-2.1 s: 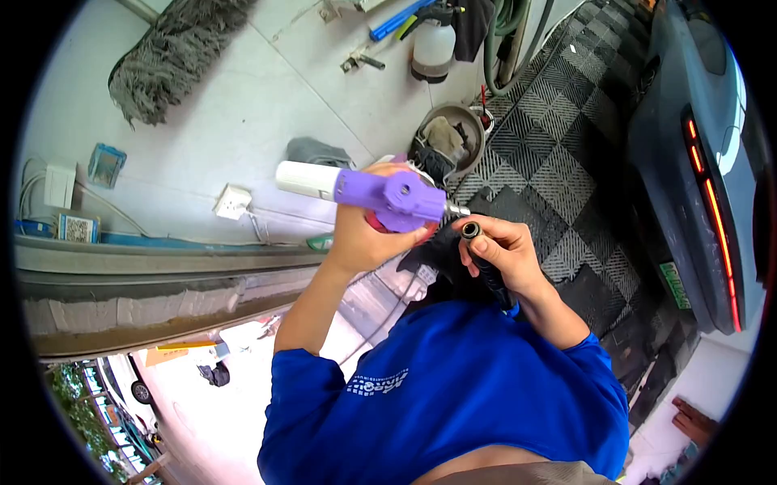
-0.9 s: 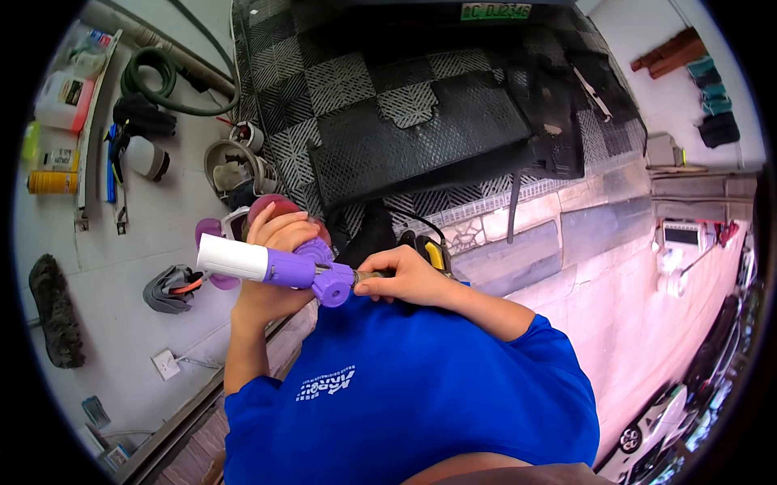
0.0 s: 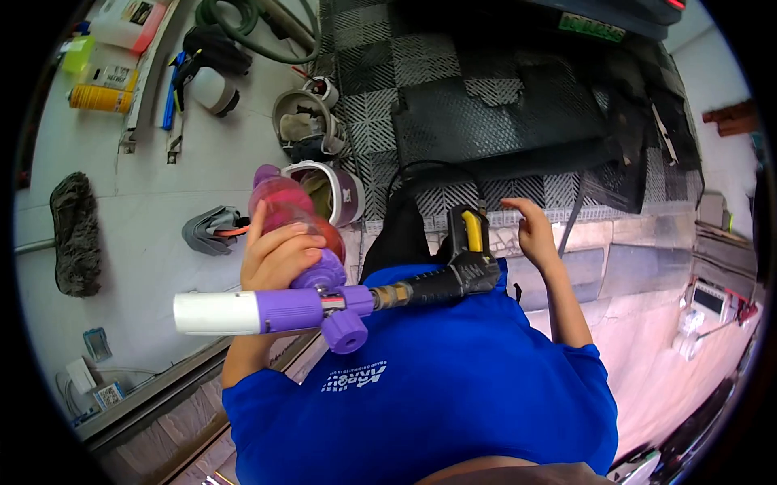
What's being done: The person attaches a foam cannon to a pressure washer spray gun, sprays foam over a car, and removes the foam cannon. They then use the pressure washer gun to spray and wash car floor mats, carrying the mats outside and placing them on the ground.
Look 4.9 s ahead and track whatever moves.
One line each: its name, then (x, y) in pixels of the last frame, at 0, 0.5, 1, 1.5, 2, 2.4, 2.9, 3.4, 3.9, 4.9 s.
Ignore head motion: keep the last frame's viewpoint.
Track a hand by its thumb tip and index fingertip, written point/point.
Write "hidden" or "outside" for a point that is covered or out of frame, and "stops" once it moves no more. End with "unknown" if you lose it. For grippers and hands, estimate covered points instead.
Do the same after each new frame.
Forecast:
purple foam cannon with pink soap bottle: (301, 285) (143, 99) (183, 5) outside outside outside outside outside outside outside
black pressure washer spray gun: (452, 273) (279, 133) (312, 93) outside outside outside outside outside outside outside
left hand: (333, 278)/(319, 251) (168, 101)/(156, 75) (200, 11)/outside outside outside outside outside outside outside outside
right hand: (524, 222)/(507, 198) (318, 123)/(321, 103) (337, 87)/(341, 77) outside outside outside outside outside outside outside

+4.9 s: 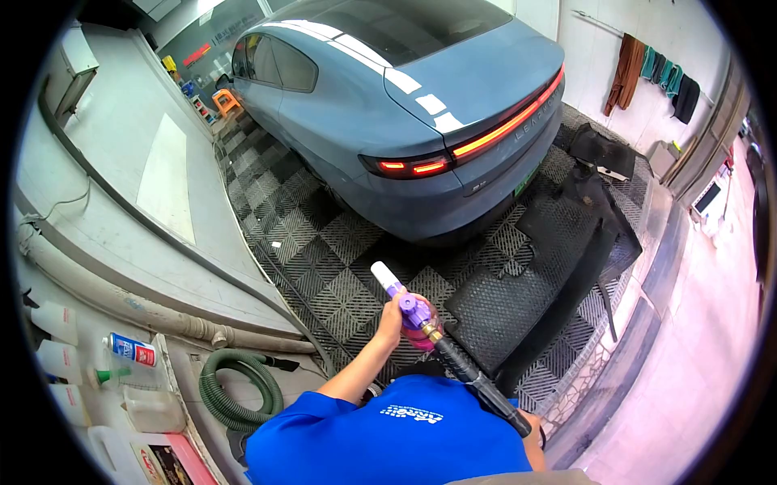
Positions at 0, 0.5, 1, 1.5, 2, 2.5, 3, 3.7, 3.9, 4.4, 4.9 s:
purple foam cannon with pink soap bottle: (412, 310) (406, 302) (429, 297) (504, 266) (564, 254) (625, 277) (574, 305) (443, 332) (377, 304) (294, 249) (299, 244)
black pressure washer spray gun: (482, 386) (477, 382) (491, 381) (529, 371) (561, 369) (606, 376) (579, 380) (470, 395) (399, 361) (301, 289) (288, 274)
left hand: (401, 287)/(422, 300) (397, 279)/(418, 290) (420, 274)/(440, 287) (507, 240)/(516, 261) (579, 231)/(578, 250) (642, 257)/(638, 275) (588, 284)/(585, 297) (448, 311)/(455, 322) (380, 289)/(387, 300) (291, 230)/(298, 238) (300, 229)/(305, 237)
right hand: (504, 417)/(508, 412) (498, 414)/(500, 411) (508, 415)/(513, 415) (524, 411)/(531, 407) (540, 404)/(540, 410) (583, 405)/(579, 410) (567, 407)/(564, 412) (468, 420)/(472, 421) (399, 389)/(404, 389) (297, 304)/(302, 303) (280, 288)/(282, 291)

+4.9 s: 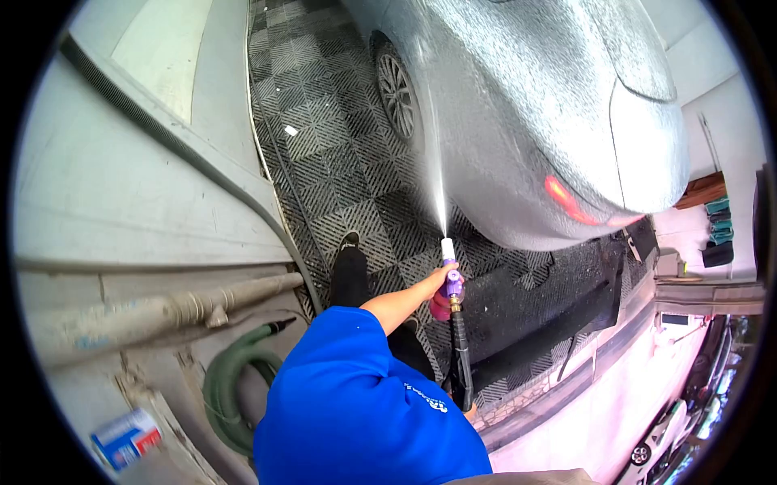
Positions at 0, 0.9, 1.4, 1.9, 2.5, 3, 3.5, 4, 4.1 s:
purple foam cannon with pink soap bottle: (450, 284) (384, 83) (389, 19) outside outside outside outside outside outside
black pressure washer spray gun: (460, 361) hidden hidden outside outside outside outside outside outside
left hand: (459, 259)/(463, 275) (393, 62)/(393, 80) (397, 4)/(394, 21) outside outside outside outside outside outside

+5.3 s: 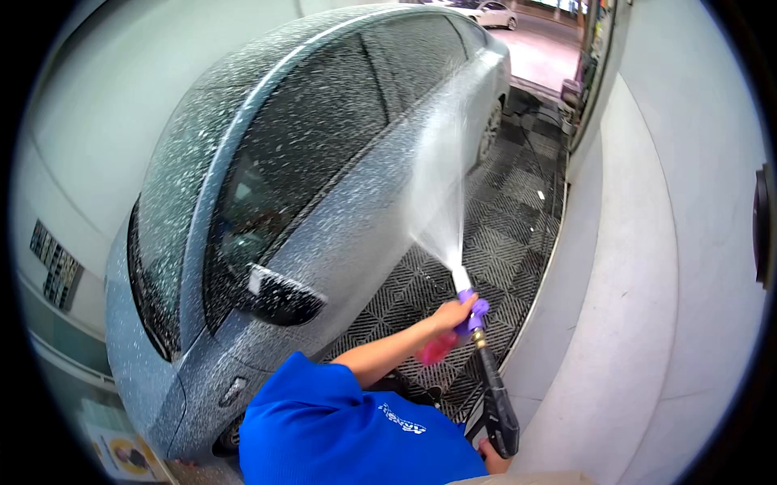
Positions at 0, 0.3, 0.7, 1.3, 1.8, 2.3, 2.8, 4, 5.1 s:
purple foam cannon with pink soap bottle: (464, 318) (409, 277) (154, 308) (96, 387) (163, 474) outside (100, 441) outside outside
black pressure washer spray gun: (497, 403) (443, 425) (193, 449) (123, 446) outside hidden hidden hidden hidden
left hand: (474, 291)/(469, 311) (411, 230)/(425, 257) (124, 271)/(148, 286) (82, 377)/(91, 375) (149, 466)/(165, 473) outside unknown
right hand: (485, 435)/(485, 436) (416, 467)/(425, 462) (202, 477)/(213, 476) (136, 467)/(135, 464) outside unknown

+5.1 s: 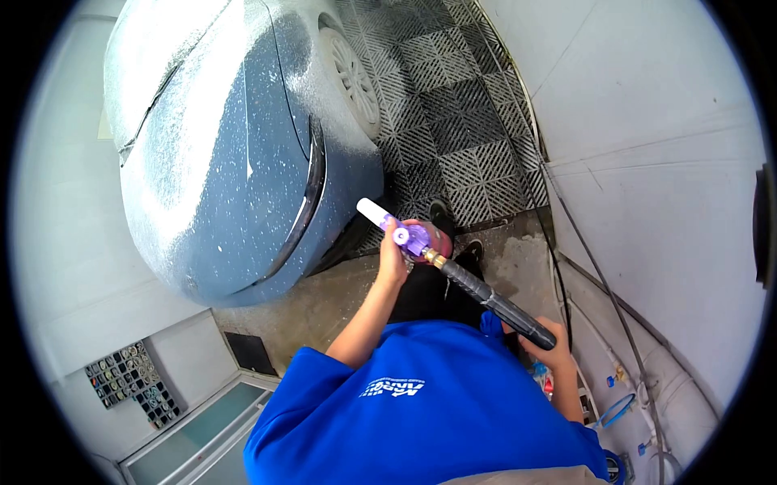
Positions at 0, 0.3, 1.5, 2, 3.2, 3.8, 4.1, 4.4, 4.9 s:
purple foam cannon with pink soap bottle: (408, 236) (384, 295) (240, 412) (286, 417) (219, 411) (170, 367) (183, 377) (193, 387) (180, 356)
black pressure washer spray gun: (500, 306) (463, 378) (290, 448) (291, 453) (230, 426) (183, 387) (189, 394) (192, 397) (177, 371)
left hand: (387, 215)/(417, 219) (370, 272)/(395, 278) (229, 406)/(241, 407) (281, 414)/(291, 418) (217, 410)/(221, 412) (166, 363)/(171, 365) (182, 375)/(185, 378) (192, 387)/(195, 388) (179, 354)/(181, 356)
right hand: (522, 335)/(528, 329) (466, 407)/(472, 403) (297, 460)/(299, 460) (288, 459)/(289, 460) (225, 427)/(228, 428) (186, 395)/(186, 395) (188, 397)/(189, 398) (189, 397)/(189, 398) (176, 374)/(176, 375)

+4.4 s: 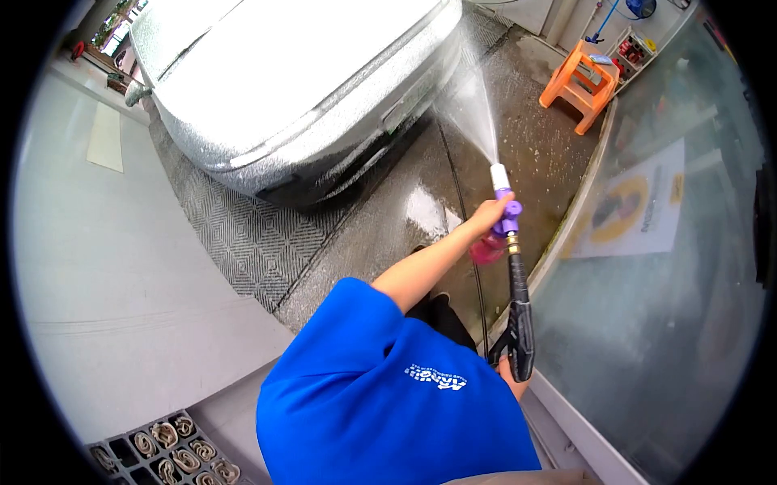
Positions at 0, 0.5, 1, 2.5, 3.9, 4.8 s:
purple foam cannon with pink soap bottle: (501, 218) (351, 273) (224, 283) (164, 229) outside outside
black pressure washer spray gun: (520, 321) (362, 353) (251, 334) (155, 261) (434, 64) outside
left hand: (508, 190)/(512, 208) (350, 254)/(357, 267) (217, 270)/(228, 277) (161, 218)/(167, 224) outside outside
right hand: (505, 352)/(506, 356) (359, 378)/(361, 383) (253, 355)/(257, 351) (150, 273)/(153, 273) (434, 73)/(444, 73) outside

